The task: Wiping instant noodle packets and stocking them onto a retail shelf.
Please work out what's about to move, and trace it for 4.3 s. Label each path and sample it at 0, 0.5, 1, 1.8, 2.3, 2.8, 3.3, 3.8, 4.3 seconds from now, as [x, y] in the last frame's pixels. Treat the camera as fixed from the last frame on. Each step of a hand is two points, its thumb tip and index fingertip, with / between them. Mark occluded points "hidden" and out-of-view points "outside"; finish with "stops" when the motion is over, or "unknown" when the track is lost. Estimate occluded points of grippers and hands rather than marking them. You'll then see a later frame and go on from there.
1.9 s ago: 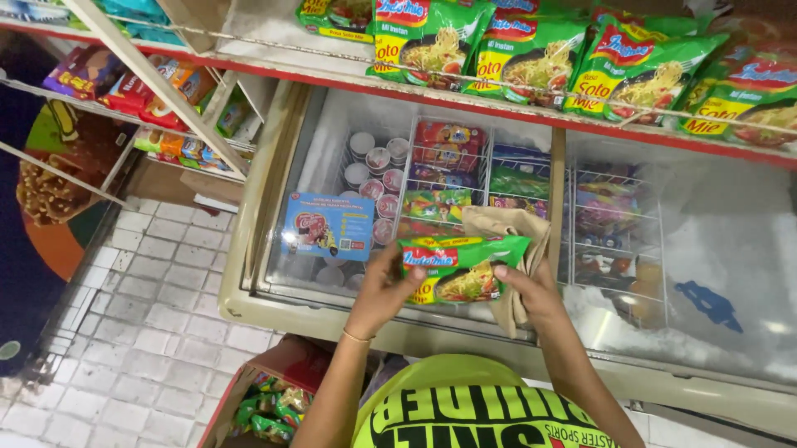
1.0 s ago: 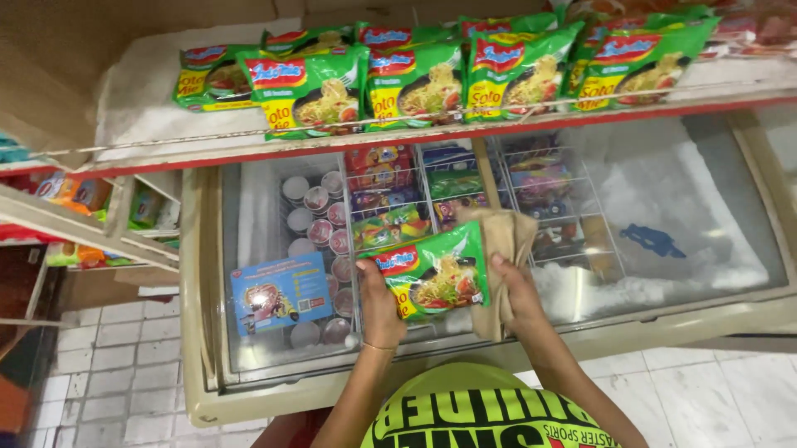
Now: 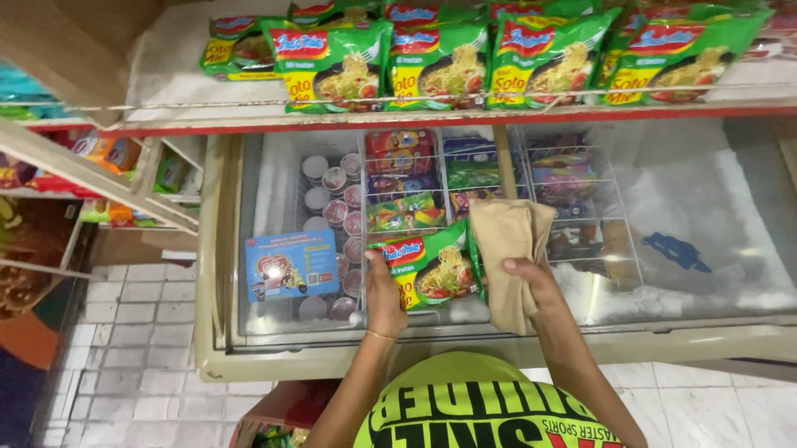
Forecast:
beige cloth: [511, 255] [437, 296] [427, 336] [356, 46] [365, 44] [362, 45] [374, 45] [423, 80] [440, 231]
green Indomie noodle packet: [427, 268] [384, 243] [383, 298] [174, 45] [218, 67] [257, 80] [209, 27] [260, 39] [280, 41]
left hand: [365, 249]/[403, 254] [351, 282]/[357, 271] [383, 326]/[371, 259] [156, 63]/[128, 34] [190, 67]/[179, 51] [233, 75]/[225, 59] [164, 12]/[152, 15] [227, 33]/[229, 15] [242, 29]/[222, 11]
right hand: [509, 272]/[508, 247] [456, 311]/[434, 302] [453, 343]/[416, 320] [360, 77]/[354, 45] [362, 60]/[364, 36] [362, 60]/[364, 44] [377, 56]/[378, 40] [426, 98]/[421, 49] [440, 232]/[443, 221]

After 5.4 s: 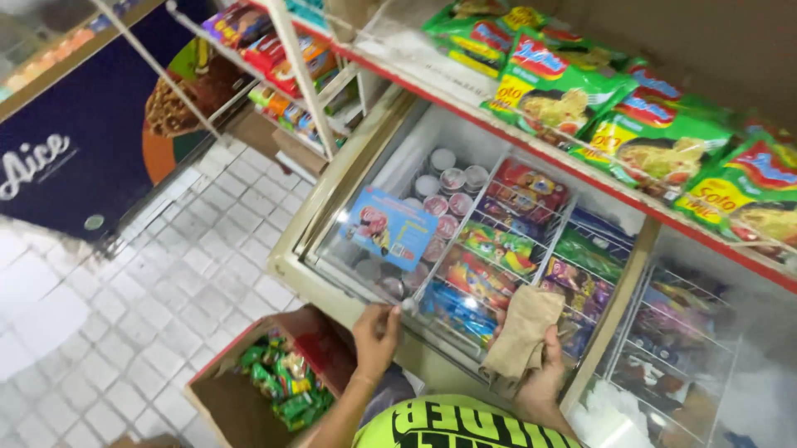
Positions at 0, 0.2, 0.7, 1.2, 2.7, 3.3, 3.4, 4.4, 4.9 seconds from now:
beige cloth: [523, 333] [484, 332] [413, 343] [303, 403] [407, 368] [502, 368] [467, 363] [535, 304] [471, 312]
green Indomie noodle packet: hidden hidden hidden hidden [341, 369] [465, 366] [498, 336] [488, 307] [478, 270]
left hand: [397, 312]/[395, 316] [351, 390]/[346, 384] [322, 402]/[320, 401] [293, 389]/[296, 383] [321, 372]/[332, 337] [457, 340]/[471, 321] [457, 335]/[471, 320] [477, 297]/[481, 279] [454, 242]/[497, 265]
right hand: [553, 329]/[515, 308] [501, 328]/[464, 328] [411, 351]/[407, 345] [286, 415]/[308, 390] [404, 390]/[407, 359] [490, 408]/[512, 361] [451, 404]/[480, 363] [523, 338]/[506, 319] [464, 337]/[485, 301]

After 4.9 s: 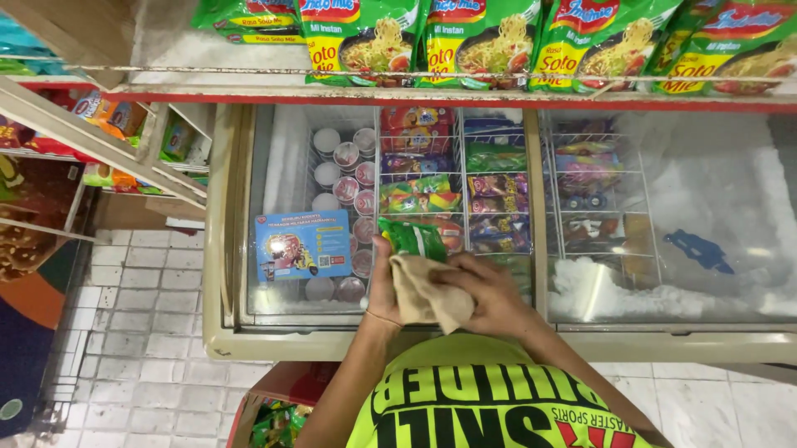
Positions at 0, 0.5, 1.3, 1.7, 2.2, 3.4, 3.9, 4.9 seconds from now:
beige cloth: [430, 291] [439, 233] [451, 247] [428, 258] [472, 214] [460, 258] [513, 247] [434, 250]
green Indomie noodle packet: [413, 245] [417, 269] [406, 260] [404, 259] [458, 253] [473, 243] [477, 275] [414, 268]
left hand: [374, 234]/[429, 228] [379, 234]/[414, 221] [359, 234]/[390, 221] [374, 227]/[402, 219] [454, 243]/[439, 195] [460, 269]/[442, 248] [484, 265]/[470, 251] [417, 264]/[399, 242]
right hand: [436, 319]/[436, 273] [436, 269]/[449, 230] [450, 273]/[456, 245] [432, 291]/[437, 255] [485, 242]/[467, 237] [465, 291]/[474, 250] [506, 287]/[527, 247] [444, 284]/[446, 249]

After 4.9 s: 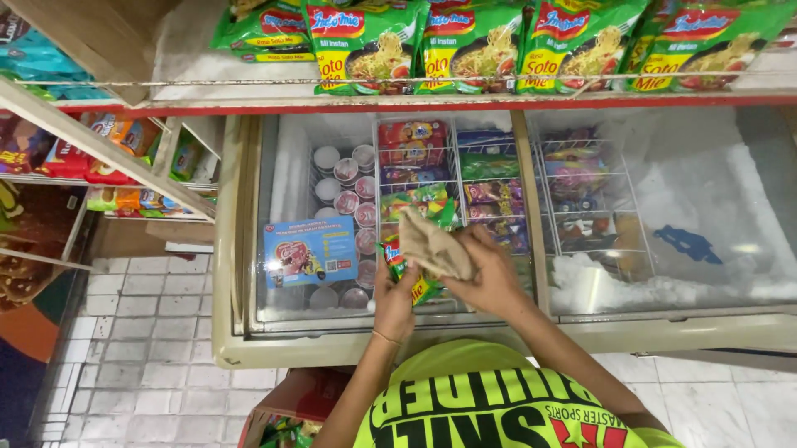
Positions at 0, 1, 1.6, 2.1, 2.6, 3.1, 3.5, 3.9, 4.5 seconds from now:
beige cloth: [432, 245] [506, 241] [503, 166] [546, 144] [443, 210] [257, 14] [245, 23] [260, 29] [372, 65]
green Indomie noodle packet: [413, 264] [418, 229] [418, 205] [394, 170] [359, 159] outside [203, 38] [229, 52] [254, 58]
left hand: [416, 260]/[398, 240] [408, 255]/[400, 220] [400, 226]/[387, 190] [372, 193]/[355, 175] [376, 216]/[345, 177] [176, 53]/[137, 12] [220, 72]/[196, 48] [225, 84]/[211, 70] [228, 84]/[220, 75]
right hand: [442, 277]/[443, 243] [503, 281]/[471, 223] [510, 186]/[510, 136] [558, 153]/[515, 120] [443, 242]/[432, 179] [299, 61]/[263, 14] [267, 54]/[262, 31] [276, 60]/[274, 32] [386, 107]/[372, 52]

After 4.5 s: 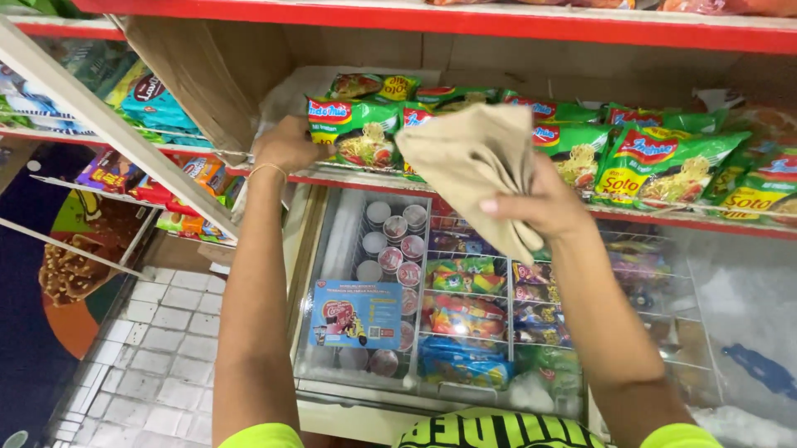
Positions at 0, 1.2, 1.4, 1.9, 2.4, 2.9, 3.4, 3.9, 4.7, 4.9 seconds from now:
beige cloth: [476, 168] [508, 310] [551, 331] [535, 364] [458, 391] [419, 413] [412, 446] outside outside [467, 437]
left hand: [325, 153]/[318, 143] [333, 152]/[322, 141] [322, 147]/[311, 125] [375, 424]/[374, 426] outside outside outside outside outside outside
right hand: [485, 209]/[476, 155] [512, 328]/[508, 311] [567, 327]/[524, 305] [555, 361]/[516, 359] [472, 383]/[448, 400] [421, 415]/[404, 407] outside/[406, 437] outside outside outside

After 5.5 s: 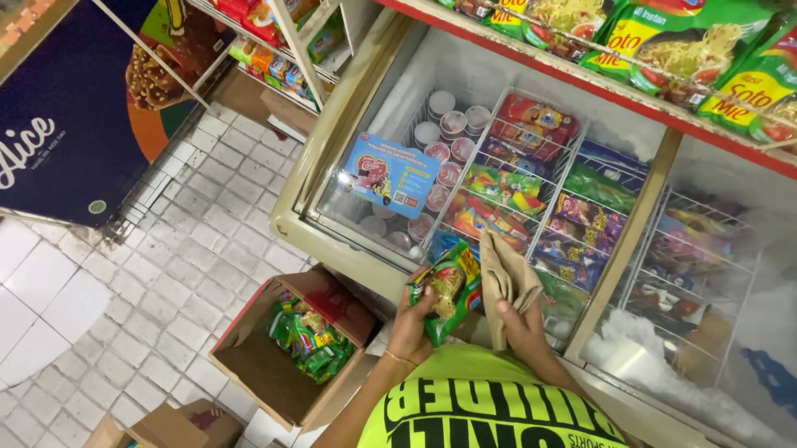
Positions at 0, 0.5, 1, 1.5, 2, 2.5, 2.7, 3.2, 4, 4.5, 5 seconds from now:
beige cloth: [506, 286] [453, 243] [460, 266] [514, 271] [457, 301] [457, 201] [420, 209] [481, 197] [533, 189] [522, 189] [510, 131]
green Indomie noodle packet: [446, 291] [432, 269] [458, 265] [471, 301] [419, 273] [419, 235] [409, 212] [426, 210] [465, 226] [466, 241] [449, 239]
left hand: [432, 285]/[426, 265] [424, 247]/[415, 240] [444, 268]/[435, 250] [463, 315]/[447, 276] [390, 267]/[430, 259] [395, 215]/[423, 220] [386, 179]/[421, 188] [391, 175]/[428, 181] [430, 211]/[436, 207] [397, 210]/[416, 215] [445, 222]/[441, 231]
right hand: [498, 295]/[509, 247] [457, 266]/[468, 241] [460, 295]/[476, 267] [546, 344]/[531, 314] [456, 329]/[464, 292] [447, 234]/[463, 197] [413, 246]/[428, 202] [426, 231]/[487, 172] [512, 222]/[516, 198] [516, 225]/[518, 218] [493, 163]/[514, 142]

